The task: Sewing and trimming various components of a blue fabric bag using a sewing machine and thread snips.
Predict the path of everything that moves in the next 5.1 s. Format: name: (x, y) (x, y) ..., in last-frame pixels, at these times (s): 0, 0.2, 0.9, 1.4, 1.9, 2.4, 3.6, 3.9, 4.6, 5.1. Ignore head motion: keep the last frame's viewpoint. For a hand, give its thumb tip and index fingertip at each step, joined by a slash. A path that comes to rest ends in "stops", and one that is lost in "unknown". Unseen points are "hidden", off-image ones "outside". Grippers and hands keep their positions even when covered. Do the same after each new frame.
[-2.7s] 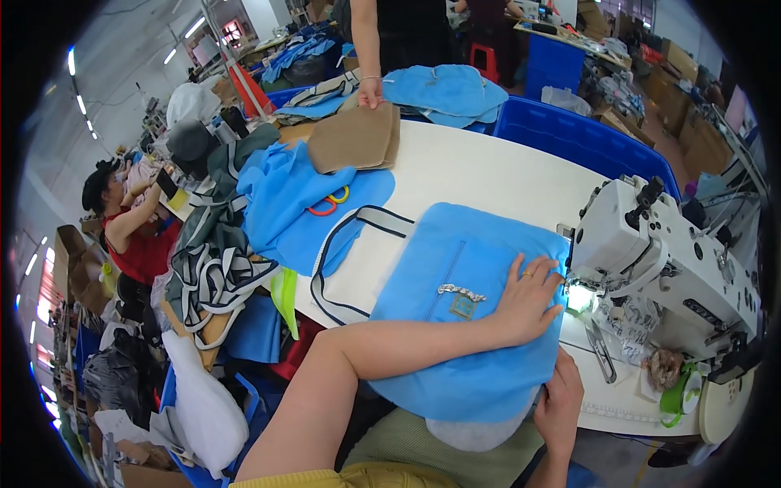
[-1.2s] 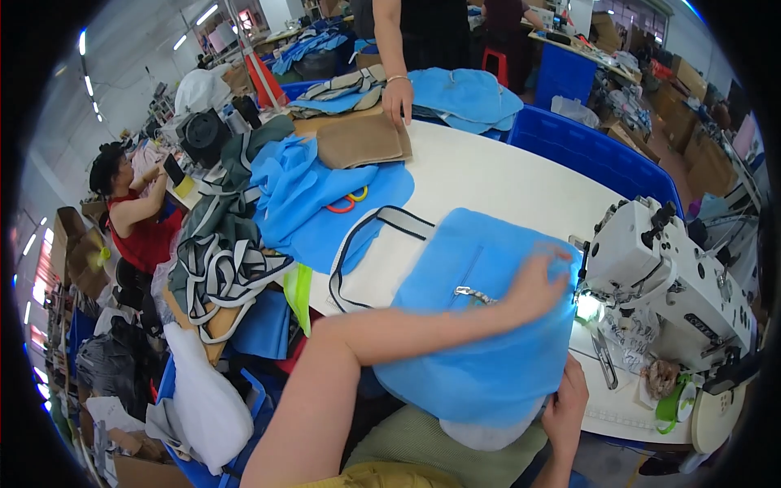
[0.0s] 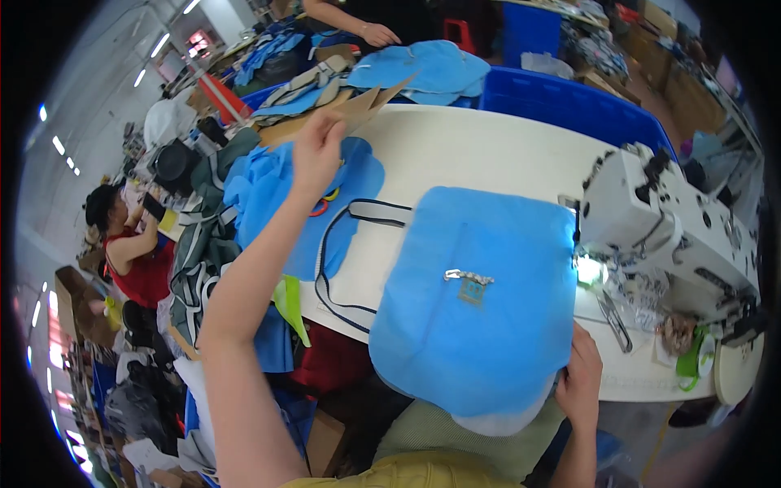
blue fabric bag panel with strap: (476, 299) (477, 301) (473, 373) stops
tan mesh fabric piece: (354, 112) (379, 168) (417, 224) (427, 223) (412, 214) (407, 215) (415, 206) (406, 201) (342, 171) (470, 283)
tan mesh fabric piece: (388, 95) (447, 201) (449, 293) (367, 276) stops
metal thread snips: (615, 322) (615, 322) (615, 322) (615, 322) (615, 322) (615, 322) (615, 322) (615, 322) (629, 319) (559, 330)
left hand: (341, 127)/(342, 124) (338, 226)/(348, 226) (337, 308)/(346, 305) (437, 320)/(480, 306) (396, 257)/(408, 249) (382, 256)/(395, 239) (436, 261)/(448, 234) (394, 233)/(399, 226) (296, 216)/(307, 209) (460, 349)/(476, 341)
right hand: (567, 361)/(561, 331) (567, 361)/(560, 331) (595, 345)/(586, 328) (555, 332)/(543, 320) (561, 380)/(565, 360) unknown

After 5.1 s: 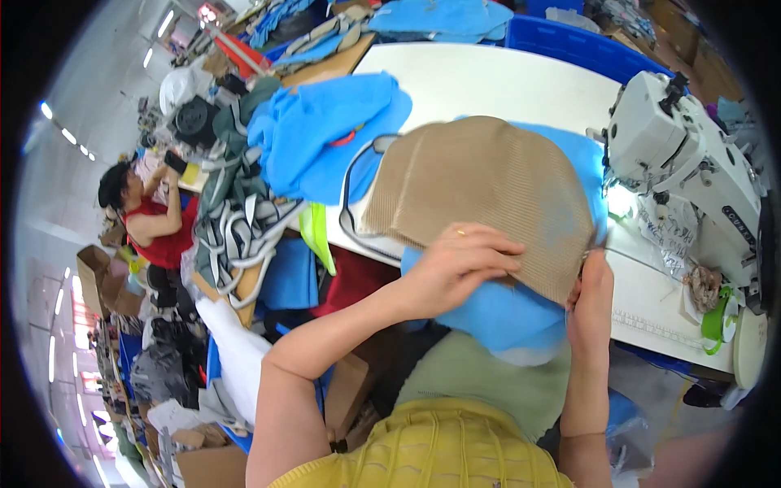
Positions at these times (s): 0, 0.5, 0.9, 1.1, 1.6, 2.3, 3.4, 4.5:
tan mesh fabric piece: (500, 201) (501, 211) (498, 212) (498, 211) (497, 213) (510, 213) (505, 214) (383, 161)
metal thread snips: (591, 256) (603, 245) (604, 244) (606, 243) (606, 243) (608, 227) hidden (512, 42)
left hand: (490, 268)/(507, 260) (432, 224)/(408, 195) (433, 240)/(396, 191) (436, 251)/(399, 191) (431, 245)/(401, 192) (514, 307)/(532, 223) (460, 260)/(418, 195) (253, 155)/(289, 119)
right hand: (595, 245)/(564, 242) (583, 243)/(575, 237) (584, 243)/(576, 239) (587, 243)/(579, 238) (588, 241)/(578, 234) (590, 220)/(589, 242) (604, 228)/(582, 215) (442, 52)/(449, 50)

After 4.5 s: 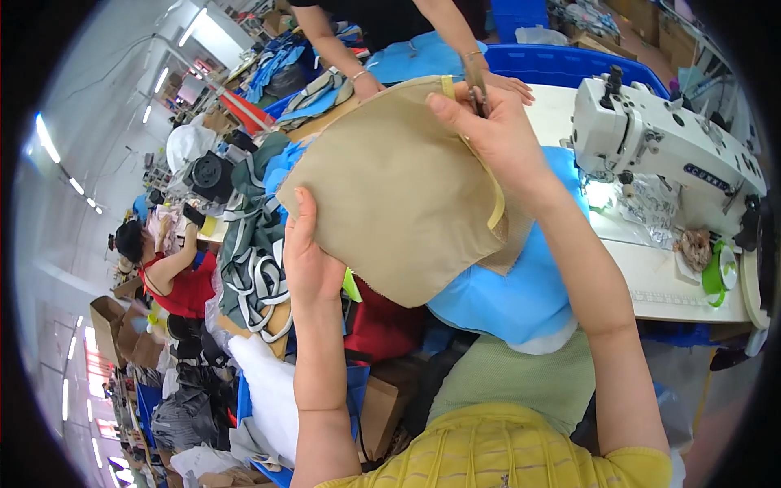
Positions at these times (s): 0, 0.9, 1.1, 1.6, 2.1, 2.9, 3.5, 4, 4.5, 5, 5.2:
tan mesh fabric piece: (397, 193) (411, 213) (395, 218) (398, 223) (401, 225) (331, 174) (475, 217) (478, 220) hidden hidden hidden
metal thread snips: (476, 88) (514, 112) (453, 133) (404, 158) (408, 158) (457, 141) (550, 268) (554, 280) stops
left hand: (293, 195)/(318, 167) (322, 197)/(352, 178) (324, 192)/(353, 171) (329, 197)/(359, 173) (334, 198)/(366, 176) (261, 161)/(292, 143) (522, 294)/(532, 258) (519, 294)/(535, 261) unknown
right hand: (429, 106)/(433, 101) (477, 113)/(489, 121) (445, 154)/(460, 119) (412, 178)/(413, 142) (417, 176)/(417, 142) (457, 160)/(459, 135) (557, 278)/(559, 254) (559, 292)/(560, 270) stops

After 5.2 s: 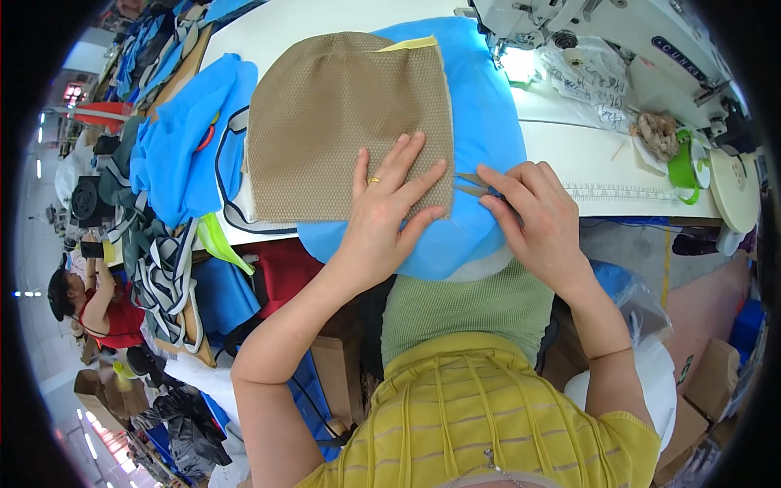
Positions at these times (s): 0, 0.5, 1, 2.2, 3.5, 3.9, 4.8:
metal thread snips: (480, 187) (481, 185) (463, 187) (477, 201) (463, 198) (483, 165) (478, 167)
right hand: (491, 201)/(487, 172) (491, 200)/(488, 170) (477, 202)/(473, 171) (485, 218)/(482, 187) (465, 220)/(467, 181) (478, 189)/(487, 146) (481, 186)/(489, 153)

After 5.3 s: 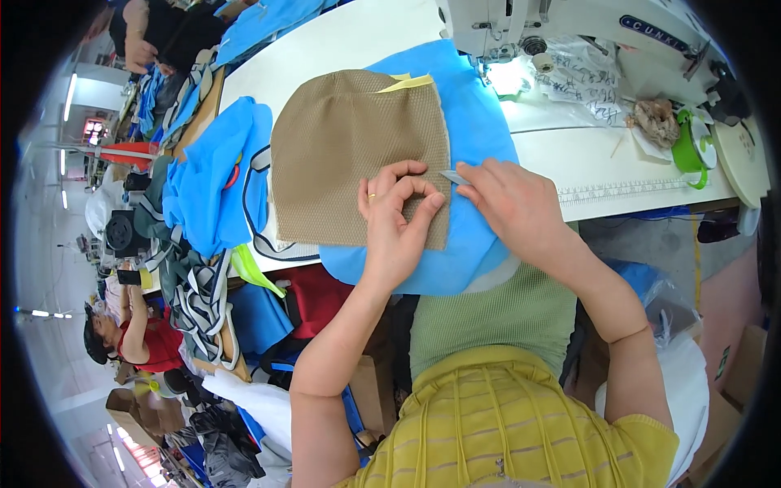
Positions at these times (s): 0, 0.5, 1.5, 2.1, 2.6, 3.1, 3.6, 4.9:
tan mesh fabric piece: (360, 161) (356, 164) (362, 162) (341, 166) (330, 162) (329, 160) (330, 158) (356, 159)
metal thread snips: (459, 179) (432, 141) (455, 124) (371, 207) (315, 211) (319, 210) (317, 213) (412, 156)
left hand: (439, 198)/(433, 200) (426, 213)/(425, 218) (307, 253)/(297, 217) (317, 246)/(315, 237) (298, 223)/(304, 206) (299, 227)/(308, 210) (302, 225)/(311, 209) (354, 252)/(356, 232)
right hand: (463, 198)/(464, 167) (433, 153)/(452, 151) (437, 132)/(454, 124) (365, 225)/(357, 165) (338, 224)/(307, 189) (340, 226)/(305, 190) (340, 227)/(307, 193) (418, 181)/(413, 138)

